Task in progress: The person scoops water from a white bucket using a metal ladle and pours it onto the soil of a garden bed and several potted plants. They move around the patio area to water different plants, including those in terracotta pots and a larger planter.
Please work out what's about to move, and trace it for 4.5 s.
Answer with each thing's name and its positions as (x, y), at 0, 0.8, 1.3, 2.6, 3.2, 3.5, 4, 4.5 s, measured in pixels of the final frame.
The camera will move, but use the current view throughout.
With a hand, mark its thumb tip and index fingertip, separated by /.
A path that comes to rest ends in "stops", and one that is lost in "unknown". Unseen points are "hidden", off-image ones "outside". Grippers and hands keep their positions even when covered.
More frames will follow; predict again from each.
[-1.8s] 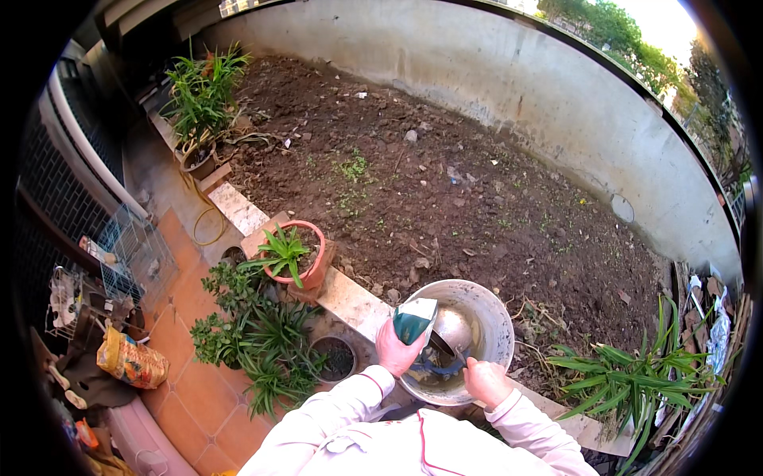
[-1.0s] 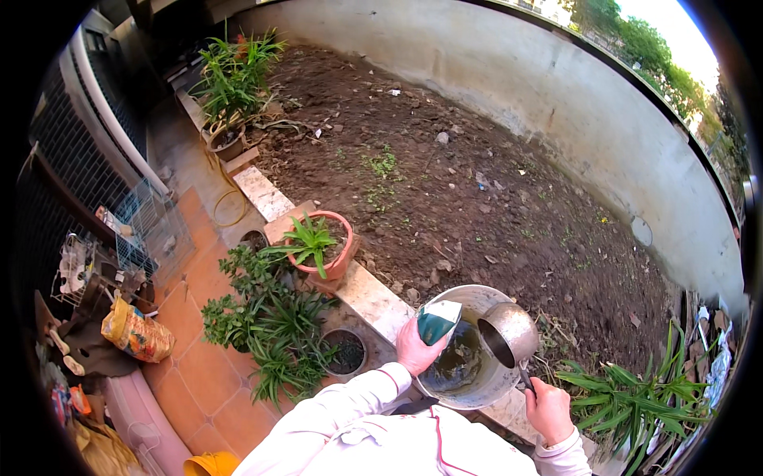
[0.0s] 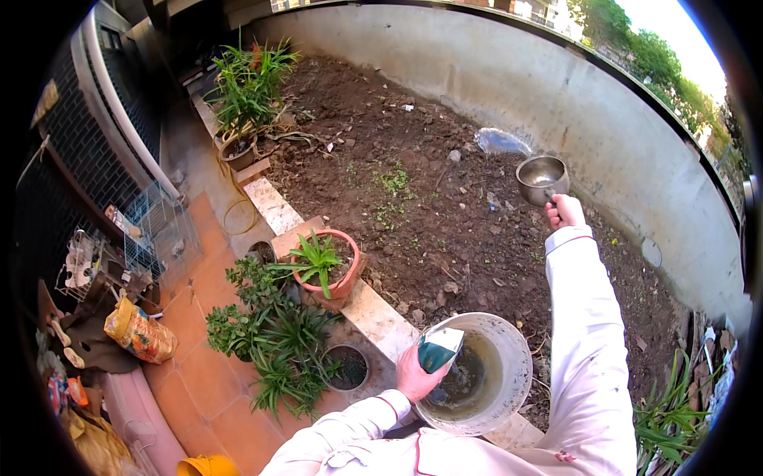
metal ladle with dark handle: (542, 180) (530, 336) (474, 361) (513, 333) (593, 312) (562, 338) (510, 206) (571, 293)
right hand: (554, 200)/(552, 205) (563, 389)/(554, 385) (486, 401)/(490, 402) (544, 383)/(537, 388) (604, 336)/(600, 340) (577, 360)/(575, 363) (534, 231)/(532, 237) (589, 328)/(584, 334)

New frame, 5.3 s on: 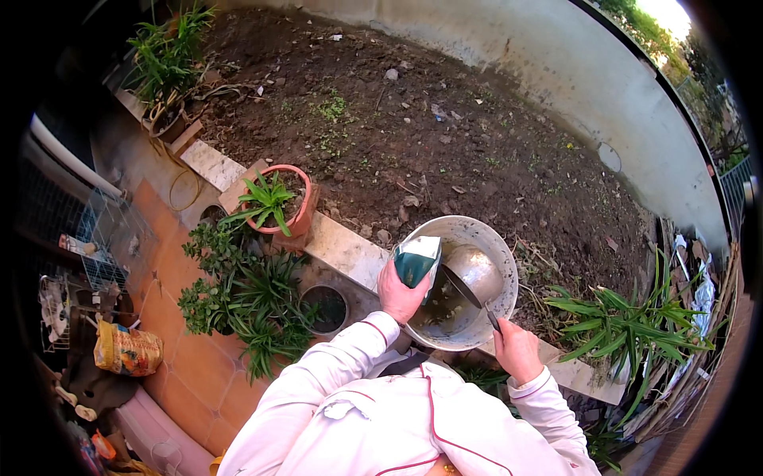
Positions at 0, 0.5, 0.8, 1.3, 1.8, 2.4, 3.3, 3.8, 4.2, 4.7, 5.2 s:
metal ladle with dark handle: (471, 277) (447, 287) (450, 287) (492, 279) (395, 38) (480, 187) (488, 170) (466, 271) (444, 272) (490, 272) (491, 118)
green packet with white label: (416, 262) (419, 262) (417, 261) (409, 295) (422, 293) (437, 299) (444, 298) (440, 296) stops
left hand: (427, 274)/(405, 261) (428, 274)/(407, 264) (425, 271)/(405, 257) (409, 299)/(402, 280) (422, 298)/(407, 282) (438, 316)/(422, 290) (443, 315)/(430, 291) (439, 315)/(427, 290) (439, 313)/(426, 291) (434, 312)/(424, 291) (432, 311)/(422, 287)
right hand: (498, 334)/(503, 326) (466, 329)/(471, 327) (474, 330)/(478, 326) (536, 322)/(528, 323) (415, 60)/(415, 68) (531, 223)/(524, 228) (538, 211)/(531, 214) (510, 310)/(508, 308) (479, 314)/(481, 309) (521, 327)/(519, 319) (518, 160)/(513, 165)

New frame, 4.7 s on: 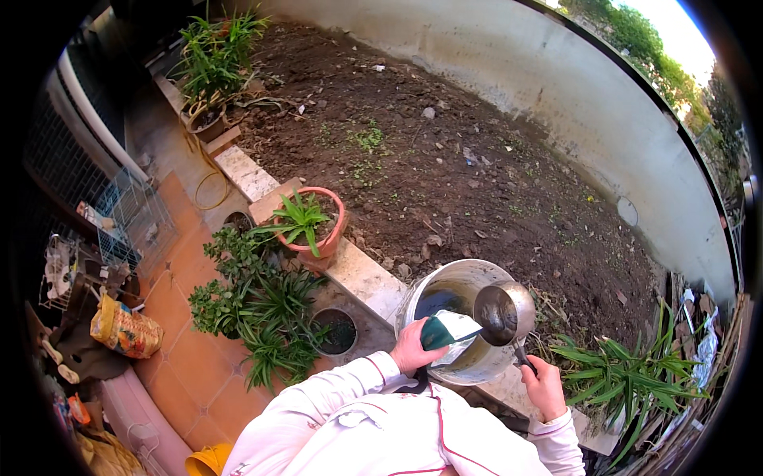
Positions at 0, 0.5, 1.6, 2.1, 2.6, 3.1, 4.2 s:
metal ladle with dark handle: (503, 315) (520, 171) (456, 313) (482, 314) (455, 322) (448, 309) (453, 309)
green packet with white label: (448, 333) (449, 334) (447, 335) (440, 333) (410, 288) (414, 280) (426, 274)
left hand: (446, 347)/(440, 326) (445, 346)/(438, 323) (442, 348)/(439, 326) (437, 341)/(437, 318) (400, 286)/(408, 278) (408, 272)/(416, 271) (420, 270)/(423, 268)
right hand: (525, 368)/(525, 361) (541, 213)/(535, 217) (479, 367)/(484, 365) (489, 374)/(495, 363) (471, 363)/(478, 361) (483, 363)/(486, 360) (446, 342)/(447, 347)

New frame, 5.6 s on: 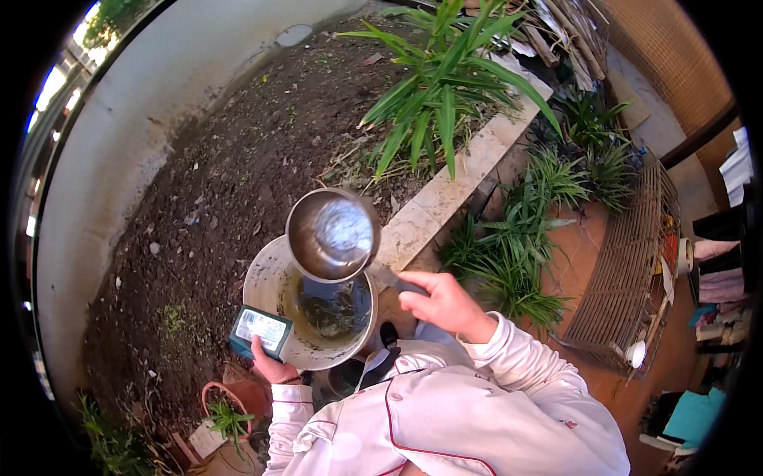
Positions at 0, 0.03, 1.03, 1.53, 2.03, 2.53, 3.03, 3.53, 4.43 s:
metal ladle with dark handle: (334, 236) (343, 225) (433, 180) (417, 182) (409, 183) (399, 187) (311, 231) (323, 292) (307, 308)
green packet with white label: (260, 333) (261, 333) (266, 335) (269, 337) (271, 335) (274, 334) (269, 329) (314, 349) (333, 344)
right hand: (404, 300)/(393, 282) (411, 291)/(401, 273) (447, 205)/(444, 204) (430, 204)/(429, 203) (427, 202)/(426, 201) (429, 198)/(431, 200) (386, 216)/(378, 212) (353, 265)/(346, 265) (328, 267)/(321, 263)

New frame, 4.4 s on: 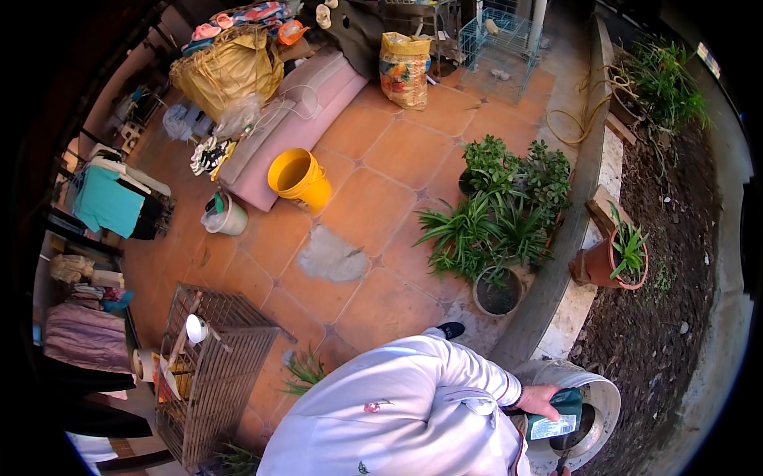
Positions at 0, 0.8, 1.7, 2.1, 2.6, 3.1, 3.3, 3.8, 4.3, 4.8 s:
metal ladle with dark handle: (572, 428) hidden (595, 447) outside outside outside outside outside (584, 438) (563, 430)
green packet with white label: (554, 415) (572, 412) (565, 405) (558, 408) (556, 408) (553, 405) (553, 404) (542, 384) (557, 378) (583, 374)
left hand: (553, 421)/(566, 404) (571, 419)/(580, 406) (567, 406)/(576, 397) (559, 411)/(573, 398) (557, 410)/(571, 398) (554, 404)/(563, 398) (555, 404)/(563, 398) (546, 384)/(552, 377) (560, 375)/(564, 372) (588, 368)/(590, 368)
right hand: (557, 472)/(561, 467) (578, 457)/(580, 454) outside outside outside outside outside outside outside/(550, 473) (529, 460)/(533, 457)

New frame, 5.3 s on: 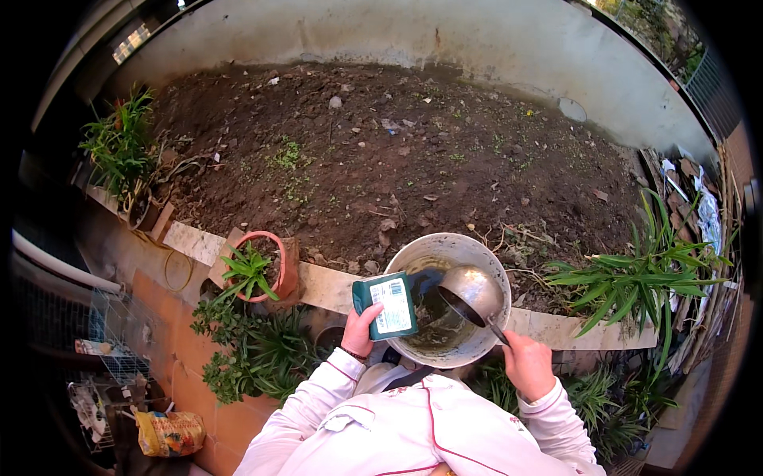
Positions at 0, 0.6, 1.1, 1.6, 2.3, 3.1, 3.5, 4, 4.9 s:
metal ladle with dark handle: (472, 295) (390, 167) (474, 233) (522, 224) (458, 307) (464, 316) (544, 262) (524, 313) (536, 283)
green packet with white label: (385, 306) (366, 321) (373, 316) (371, 289) (368, 254) (373, 277) (375, 275) (372, 273) (366, 252)
left hand: (379, 306)/(385, 294) (357, 322)/(366, 308) (363, 316)/(371, 304) (363, 287)/(373, 280) (362, 259)/(360, 247) (365, 275)/(376, 264) (365, 273)/(375, 263) (364, 268)/(376, 262) (355, 246)/(368, 241)
right hand: (510, 348)/(510, 337) (431, 203)/(428, 197) (511, 293)/(506, 281) (515, 267)/(517, 260) (439, 335)/(440, 335) (473, 366)/(473, 355) (533, 299)/(533, 294) (520, 329)/(516, 329) (520, 353)/(514, 346)

